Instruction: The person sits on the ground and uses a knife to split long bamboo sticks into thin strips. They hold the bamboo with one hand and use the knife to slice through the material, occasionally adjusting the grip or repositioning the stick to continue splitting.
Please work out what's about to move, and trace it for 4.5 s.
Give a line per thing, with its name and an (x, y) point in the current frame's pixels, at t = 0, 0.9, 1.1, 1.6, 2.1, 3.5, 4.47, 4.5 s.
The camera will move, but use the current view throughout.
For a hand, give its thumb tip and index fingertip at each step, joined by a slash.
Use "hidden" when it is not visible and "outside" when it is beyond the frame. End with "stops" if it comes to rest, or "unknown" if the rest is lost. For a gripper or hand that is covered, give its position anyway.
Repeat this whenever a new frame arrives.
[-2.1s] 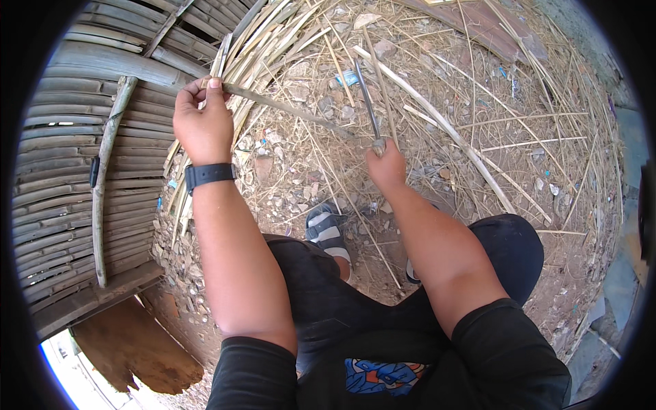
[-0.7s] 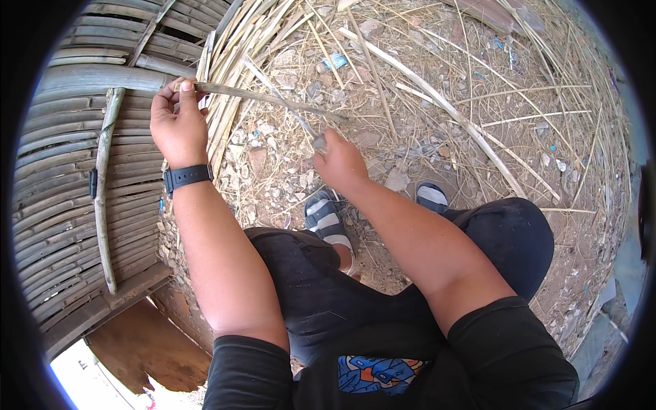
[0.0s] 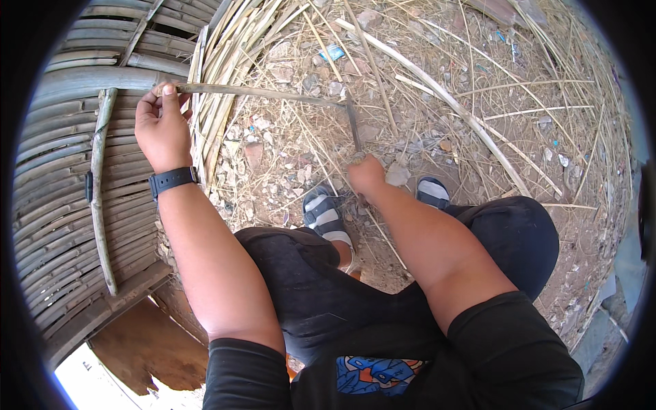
long-bladed knife: (354, 131) (366, 135) (352, 137) (348, 144) (347, 146) (279, 103) (338, 103) (342, 104)
thin bamboo strip: (261, 92) (269, 96) (259, 92) (258, 100) (254, 100) (251, 96) (279, 89) (256, 53)
left hand: (169, 85)/(167, 87) (176, 86)/(175, 86) (169, 72)/(167, 72) (172, 79)/(170, 77) (170, 83)/(168, 83) (186, 73)/(181, 73) (268, 43)/(235, 60) (280, 43)/(243, 59)
right hand: (349, 168)/(359, 167) (362, 173)/(373, 169) (353, 174)/(361, 171) (355, 177)/(364, 165) (355, 179)/(366, 167) (305, 154)/(313, 138) (348, 158)/(358, 143) (349, 156)/(358, 143)

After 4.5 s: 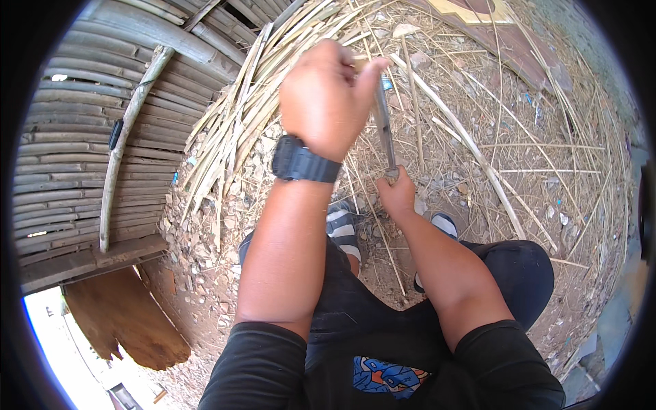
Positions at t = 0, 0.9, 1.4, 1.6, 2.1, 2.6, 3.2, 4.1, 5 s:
long-bladed knife: (386, 131) (393, 122) (380, 149) (369, 142) (389, 175) (414, 147) (409, 131) (403, 134) (408, 101)
thin bamboo strip: (361, 66) (375, 73) (340, 107) (341, 106) (338, 101) (157, 67) hidden hidden hidden
thin bamboo strip: (414, 99) (414, 99) (414, 99) (414, 99) (414, 99) (414, 99) (414, 99) (410, 94) (389, 93)
left hand: (382, 65)/(348, 66) (393, 82)/(363, 77) (309, 62)/(296, 61) (301, 59)/(289, 61) (282, 48)/(270, 53) (100, 130)/(73, 170) (249, 61)/(243, 60) (385, 141)/(373, 109) (428, 181)/(434, 170)
right hand: (382, 179)/(391, 169) (382, 159)/(391, 152) (382, 188)/(392, 177) (376, 191)/(387, 180) (389, 210)/(400, 204) (401, 183)/(411, 181) (414, 161)/(421, 154) (405, 170)/(414, 166) (422, 136)/(416, 135)

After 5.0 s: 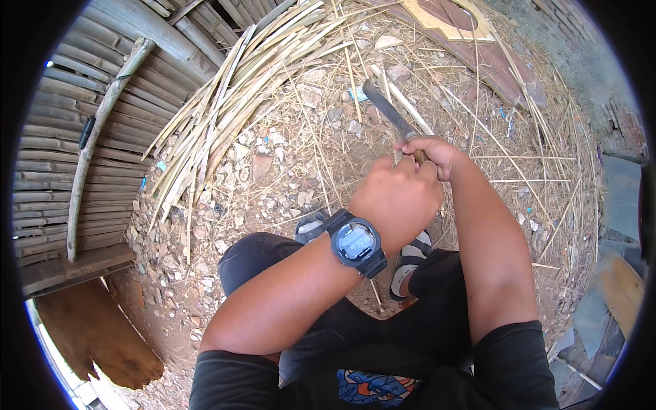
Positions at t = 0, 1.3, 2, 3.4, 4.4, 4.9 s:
long-bladed knife: (393, 114) (383, 93) (339, 139) (304, 145) (306, 151) (334, 168)
thin bamboo strip: (391, 108) (342, 109) (315, 104) (299, 117) (304, 119) (296, 118)
left hand: (418, 196)/(424, 185) (307, 79)/(306, 70) (272, 69)/(267, 64) (243, 74)/(238, 66) stops
right hand: (404, 148)/(398, 147) (372, 139)/(375, 138) (340, 185)/(350, 177) (320, 196)/(327, 184) (324, 201)/(331, 190) (336, 205)/(342, 196)

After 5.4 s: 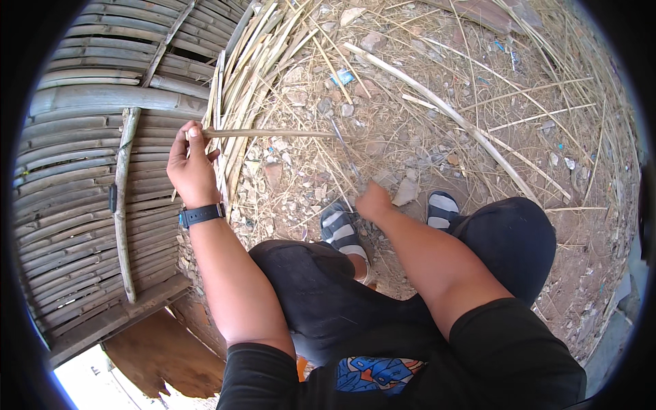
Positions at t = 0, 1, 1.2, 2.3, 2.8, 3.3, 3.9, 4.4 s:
long-bladed knife: (348, 156) (368, 150) (369, 95) (490, 160) (508, 166) (549, 159) (497, 19) (259, 154)
thin bamboo strip: (266, 133) (201, 115) (166, 117) hidden hidden hidden hidden hidden
wide bamboo slat: (455, 116) (455, 116) (455, 116) (455, 116) (467, 125) (450, 100) (226, 113) (198, 154)
left hand: (194, 128)/(195, 122) (104, 177)/(102, 166) (106, 219)/(116, 224) (242, 302)/(246, 303) (201, 264)/(201, 255) (244, 133)/(252, 116) (41, 206)/(72, 108) (91, 237)/(119, 183)
right hand: (358, 198)/(365, 190) (377, 182)/(384, 173) (380, 137)/(388, 130) (509, 196)/(513, 183) (531, 201)/(535, 191) (565, 209)/(567, 199) (530, 111)/(528, 95) (295, 207)/(306, 186)

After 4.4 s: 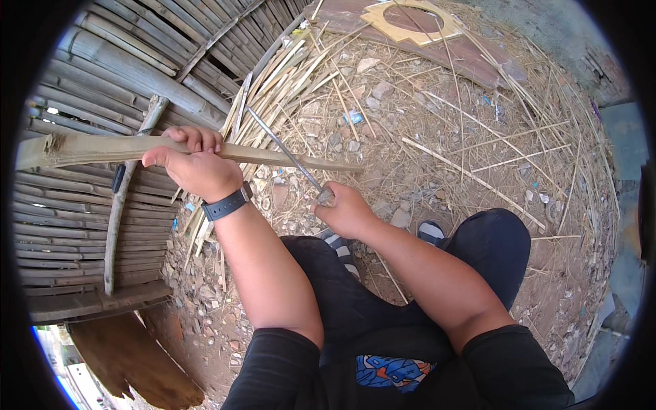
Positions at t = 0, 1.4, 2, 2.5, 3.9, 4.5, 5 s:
long-bladed knife: (292, 158) (290, 161) (347, 178) (346, 179) (310, 186) (328, 190) (285, 114)
wide bamboo slat: (226, 152) (225, 165) (225, 164) (227, 171) (222, 169) (226, 165) (225, 163)
left hand: (136, 164)/(181, 131) (126, 177)/(177, 149) (126, 173)/(180, 142) (125, 176)/(174, 148) (124, 177)/(172, 144) (125, 171)/(176, 139) (92, 261)/(117, 209)
right hand: (316, 208)/(326, 194) (323, 207)/(324, 197) (351, 213)/(356, 206) (352, 214)/(355, 207) (335, 220)/(337, 207) (346, 222)/(349, 212) (332, 155)/(334, 139)

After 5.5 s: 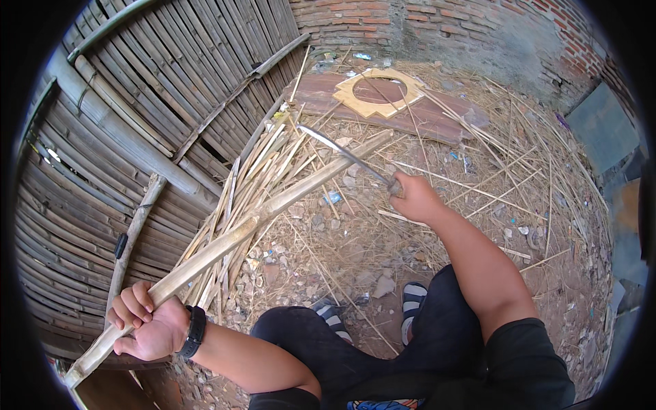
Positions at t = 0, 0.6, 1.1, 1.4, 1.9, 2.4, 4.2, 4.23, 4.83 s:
long-bladed knife: (356, 160) (328, 186) (321, 197) (373, 156) (345, 180) (336, 184) (391, 149) (387, 138) (339, 181)
wide bamboo slat: (241, 232) (248, 233) (246, 239) (246, 242) (250, 253) (247, 264) (430, 110) (426, 112) (272, 278)
left hand: (107, 347)/(123, 323) (109, 370)/(127, 344) (106, 373)/(123, 351) (107, 374)/(125, 354) (104, 373)/(123, 357) (105, 375)/(122, 361) (461, 187)/(422, 102) (472, 183)/(425, 94) unknown
right hand: (393, 202)/(392, 183) (378, 214)/(379, 200) (377, 220)/(379, 206) (396, 196)/(403, 188) (385, 216)/(388, 201) (377, 221)/(381, 209) (376, 193)/(369, 198) (375, 195)/(368, 199) (358, 234)/(361, 228)

